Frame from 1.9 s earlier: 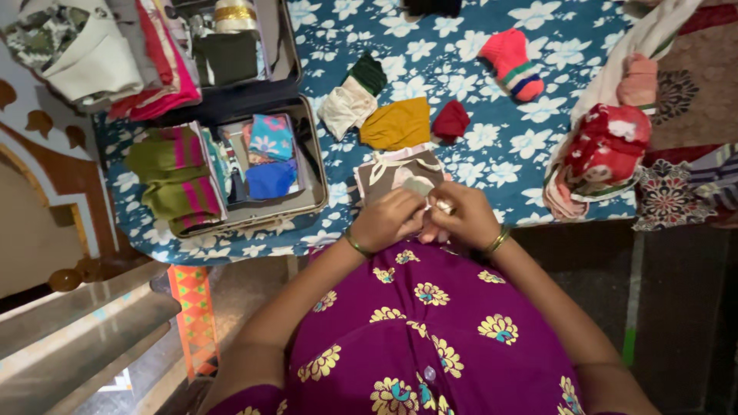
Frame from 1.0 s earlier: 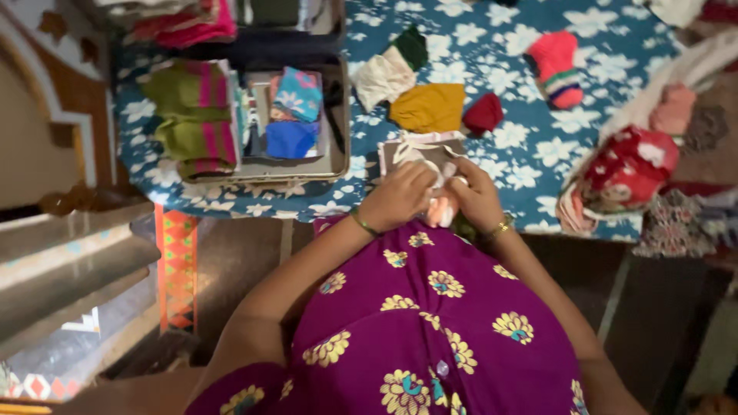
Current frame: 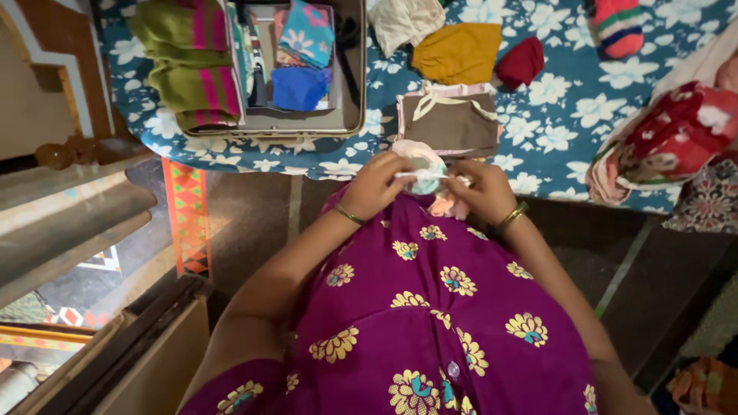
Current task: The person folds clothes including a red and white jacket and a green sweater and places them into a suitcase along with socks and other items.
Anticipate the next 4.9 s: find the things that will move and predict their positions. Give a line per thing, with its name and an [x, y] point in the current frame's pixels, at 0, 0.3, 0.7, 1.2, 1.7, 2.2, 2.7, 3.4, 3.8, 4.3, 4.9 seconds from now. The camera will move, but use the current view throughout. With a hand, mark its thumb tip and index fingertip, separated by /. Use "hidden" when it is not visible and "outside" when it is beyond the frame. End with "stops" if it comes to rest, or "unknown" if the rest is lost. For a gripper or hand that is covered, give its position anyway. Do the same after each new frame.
small translucent white plastic bag: [421, 168] [423, 153] [422, 155] [425, 154] [427, 139] [433, 139] [411, 130] [412, 128] [417, 123] [416, 133] [448, 132]
bunch of peach, white and green baby mittens: [450, 204] [458, 189] [456, 193] [460, 185] [461, 179] [467, 186] [489, 195] [538, 163] [458, 152] [452, 148] [516, 143]
left hand: [412, 179]/[411, 169] [401, 150]/[403, 150] [408, 171]/[402, 154] [420, 157]/[412, 152] [418, 131]/[430, 132] [411, 127]/[400, 125] [409, 131]/[415, 127] [402, 116]/[406, 110] [411, 114]/[417, 108] [415, 115]/[419, 113] [426, 125]/[433, 121]
right hand: [446, 182]/[450, 176] [456, 158]/[457, 158] [448, 168]/[448, 167] [455, 160]/[454, 160] [461, 150]/[462, 149] [467, 157]/[466, 157] [493, 164]/[482, 151] [570, 148]/[528, 132] [479, 125]/[440, 114] [464, 125]/[441, 121] [552, 120]/[524, 110]

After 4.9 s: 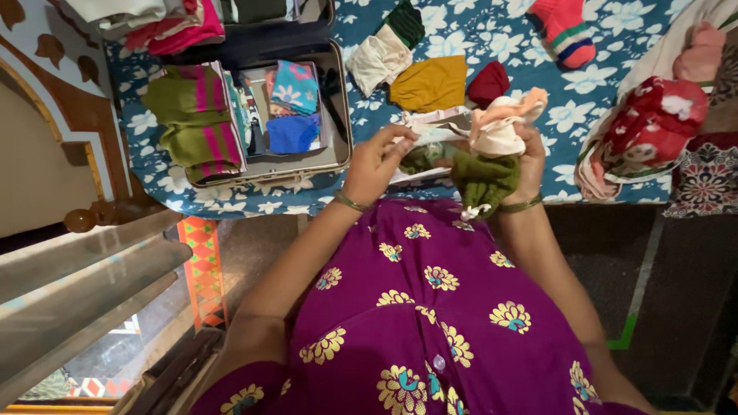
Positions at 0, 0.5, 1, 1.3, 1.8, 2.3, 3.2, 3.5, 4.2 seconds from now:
small translucent white plastic bag: [428, 150] [427, 148] [434, 147] [435, 136] [466, 127] [456, 140] [442, 147] [408, 151] [437, 137]
bunch of peach, white and green baby mittens: [494, 152] [494, 148] [497, 152] [486, 141] [443, 151] [434, 168] [432, 166] hidden hidden
left hand: [405, 146]/[412, 141] [402, 169]/[416, 149] [409, 162]/[416, 133] [426, 162]/[428, 155] [415, 140]/[430, 135] [426, 151]/[435, 145] [420, 132]/[427, 131] [436, 148]/[440, 138] [428, 131]/[431, 124]
right hand: [524, 126]/[495, 120] [530, 127]/[509, 105] [532, 132]/[497, 110] [523, 123]/[500, 108] [456, 158]/[472, 132] [437, 175]/[439, 159] [435, 180]/[440, 153] [433, 182]/[440, 174] [436, 153]/[447, 156]

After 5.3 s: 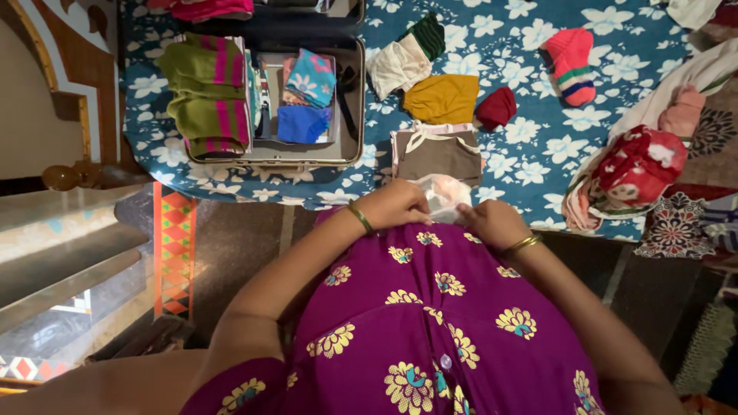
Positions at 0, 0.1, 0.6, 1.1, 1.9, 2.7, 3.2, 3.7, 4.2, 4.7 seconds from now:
small translucent white plastic bag: [443, 196] [448, 198] [397, 156] [390, 155] [427, 188] [421, 179] [434, 171] [446, 168] [444, 175] [426, 183]
left hand: [427, 224]/[424, 214] [422, 222]/[425, 213] [437, 201]/[439, 195] [435, 179]/[443, 165] [437, 157]/[448, 147] [438, 188]/[451, 181] [426, 160]/[425, 158] [437, 169]/[435, 163] [443, 180]/[458, 169] [436, 153]/[438, 146]
right hand: [464, 207]/[475, 222] [471, 199]/[472, 218] [448, 209]/[433, 191] [435, 184]/[435, 176] [448, 170]/[444, 162] [463, 175]/[449, 173] [466, 179]/[475, 170] [471, 182]/[467, 181] [463, 174]/[455, 181] [446, 158]/[448, 144]

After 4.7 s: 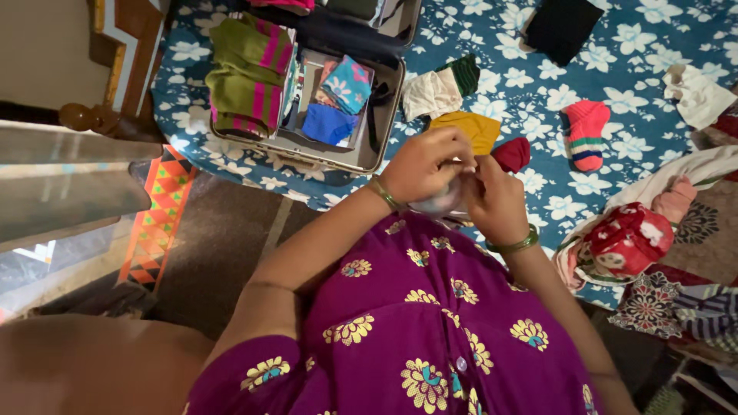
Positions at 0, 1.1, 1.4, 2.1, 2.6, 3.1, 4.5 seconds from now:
small translucent white plastic bag: [443, 196] [392, 172] [381, 157] [377, 132] [370, 125] [371, 120] [335, 85]
stack of folded clothes with brown top: [463, 170] [463, 170] [463, 170] [463, 170] [463, 170] [463, 170] [443, 168]
left hand: [464, 169]/[467, 163] [406, 165]/[408, 148] [379, 170]/[381, 164] [375, 147]/[370, 142] [370, 142]/[373, 121] [372, 134]/[369, 104] [418, 179]/[402, 177]
right hand: [467, 178]/[472, 165] [420, 155]/[416, 162] [395, 174]/[392, 175] [378, 146]/[390, 121] [392, 150]/[388, 140] [476, 133]/[483, 126] [461, 175]/[468, 172]

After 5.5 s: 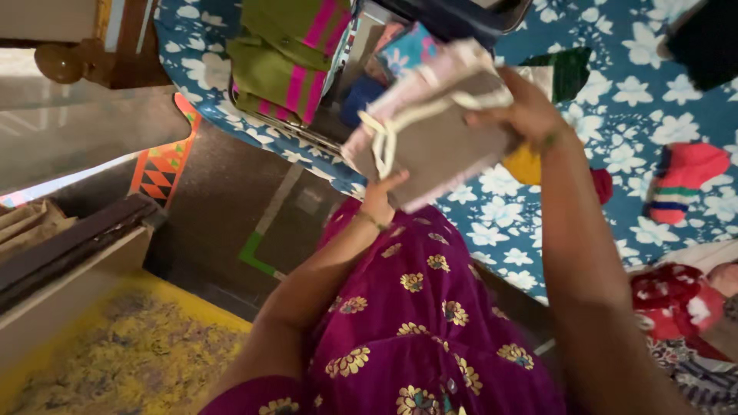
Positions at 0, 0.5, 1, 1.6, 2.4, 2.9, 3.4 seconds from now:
stack of folded clothes with brown top: [429, 127] [377, 61] [382, 71] [373, 69] stops
folded red and white jacket: [675, 301] [675, 301] [675, 301] [667, 282] [593, 200] [400, 82] [379, 57]
left hand: [405, 177]/[401, 160] [364, 111]/[375, 108] [348, 115]/[358, 121] [484, 226]/[483, 223] [501, 214]/[490, 172] [373, 97]/[367, 71] [352, 62]/[329, 27]
right hand: [472, 121]/[493, 73] [398, 36]/outside [489, 192]/[497, 183] [644, 276]/[663, 286] [574, 237]/[595, 217] [409, 144]/[430, 120] [460, 216]/[458, 210]

